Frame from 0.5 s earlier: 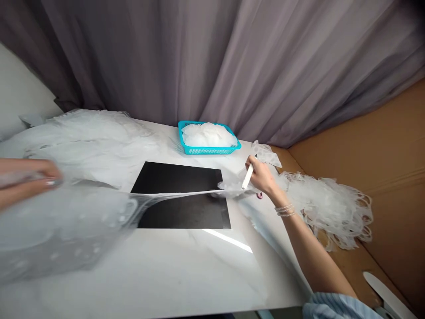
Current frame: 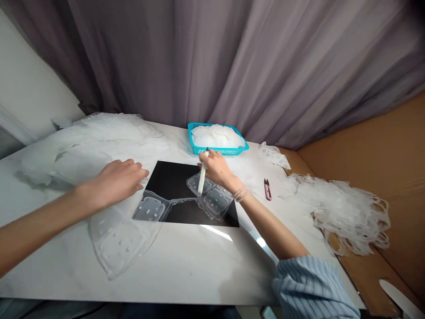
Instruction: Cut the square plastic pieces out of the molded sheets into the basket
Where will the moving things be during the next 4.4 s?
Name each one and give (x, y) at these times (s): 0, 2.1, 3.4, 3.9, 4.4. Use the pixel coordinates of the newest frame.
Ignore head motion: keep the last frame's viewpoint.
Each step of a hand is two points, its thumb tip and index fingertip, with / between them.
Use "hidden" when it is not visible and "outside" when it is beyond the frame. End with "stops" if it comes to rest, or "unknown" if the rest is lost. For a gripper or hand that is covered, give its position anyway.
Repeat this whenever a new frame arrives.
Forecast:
white craft knife: (203, 175) (242, 195) (225, 165) (255, 193) (242, 194)
translucent molded plastic sheet: (169, 206) (210, 191) (183, 195) (180, 186) (178, 188)
right hand: (200, 168)/(199, 167) (236, 186)/(243, 186) (215, 163)/(226, 160) (234, 179)/(228, 181) (223, 188)/(218, 190)

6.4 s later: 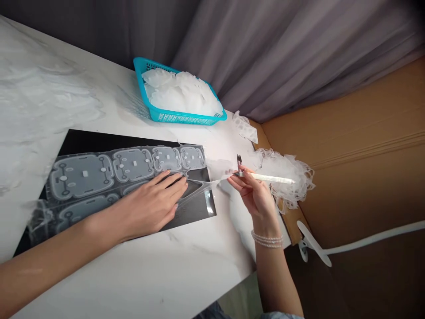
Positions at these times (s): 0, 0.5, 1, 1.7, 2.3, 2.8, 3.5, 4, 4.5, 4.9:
white craft knife: (264, 177) (234, 245) (241, 182) (251, 171) (251, 190) (252, 205) (204, 186) (213, 174) (225, 175) (250, 173)
translucent molded plastic sheet: (120, 182) (129, 179) (129, 179) (129, 179) (129, 179) (138, 183) (146, 174) (146, 183) (168, 165) (158, 170)
square plastic piece: (221, 171) (195, 186) (197, 186) (199, 171) (197, 176) (208, 172) hidden hidden hidden hidden
square plastic piece: hidden hidden hidden hidden hidden hidden (184, 185) (183, 197) (179, 187) (178, 183)
square plastic piece: hidden hidden hidden hidden hidden hidden (195, 163) (197, 171) (209, 172) (202, 176)
square plastic piece: hidden hidden hidden hidden hidden hidden (169, 161) (166, 170) (186, 159) (182, 158)
left hand: (179, 202)/(190, 187) (206, 166)/(204, 175) unknown
right hand: (245, 171)/(241, 169) (213, 198)/(200, 194) (209, 165)/(225, 173) (224, 158)/(232, 170) (218, 176)/(230, 176) (230, 182)/(242, 191) (201, 169)/(204, 170) (208, 165)/(214, 163) (218, 165)/(230, 165) (220, 167)/(205, 170)

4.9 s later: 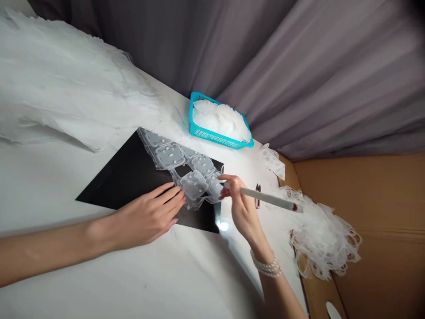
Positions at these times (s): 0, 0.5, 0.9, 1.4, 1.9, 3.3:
white craft knife: (261, 196) (223, 215) (222, 217) (221, 222) (211, 251) (193, 249)
left hand: (176, 216)/(186, 199) (177, 233)/(186, 210) (177, 234)/(185, 211) (179, 230)/(186, 208) stops
right hand: (233, 181)/(219, 181) (194, 203)/(188, 200) (193, 206)/(188, 206) (190, 204)/(184, 205) (189, 213)/(181, 210) (190, 208)/(181, 197)

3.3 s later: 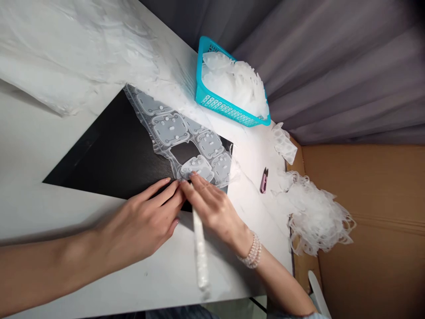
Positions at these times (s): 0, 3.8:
white craft knife: (199, 239) (302, 226)
right hand: (195, 194)/(185, 180) (299, 202)/(293, 200)

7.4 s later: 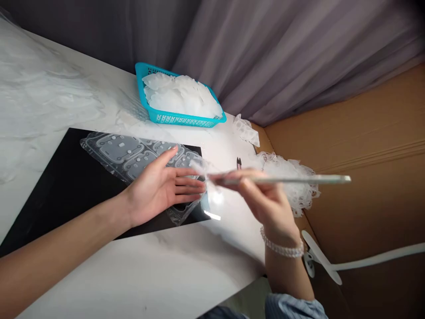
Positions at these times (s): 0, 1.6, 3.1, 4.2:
white craft knife: (286, 180) (291, 216) hidden (209, 180)
translucent molded plastic sheet: (146, 159) (146, 159) (161, 164) (144, 167)
square plastic piece: (201, 169) (198, 189) hidden hidden
left hand: (183, 154)/(205, 176) (214, 191)/(219, 181) (161, 172)/(172, 160) (183, 198)/(183, 180)
right hand: (242, 180)/(230, 177) (234, 179)/(255, 194) unknown

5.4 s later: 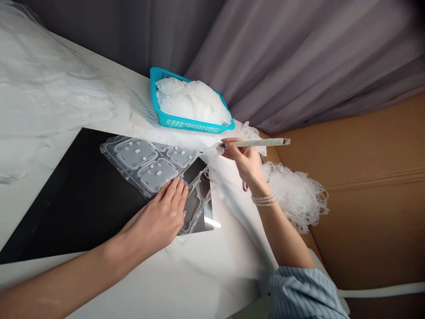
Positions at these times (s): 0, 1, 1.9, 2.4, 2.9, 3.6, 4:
white craft knife: (256, 143) (232, 157) (248, 187) (268, 197) (228, 82) (231, 172) (216, 169)
translucent molded plastic sheet: (159, 170) (186, 187) (186, 187) (186, 187) (171, 175) (162, 176) (163, 174)
square plastic piece: (212, 152) (189, 178) (185, 153) (205, 148) (204, 101) hidden hidden
left hand: (183, 209)/(188, 187) (203, 168)/(201, 172) (195, 129)/(195, 130) (192, 127)/(194, 120) (161, 191)/(177, 180) (176, 213)/(190, 205) (177, 200)/(182, 183)
right hand: (226, 143)/(222, 143) (206, 152)/(221, 162) (225, 154)/(237, 166) (231, 146)/(249, 166) (221, 69)/(211, 87) (202, 165)/(196, 161) (188, 167)/(184, 169)

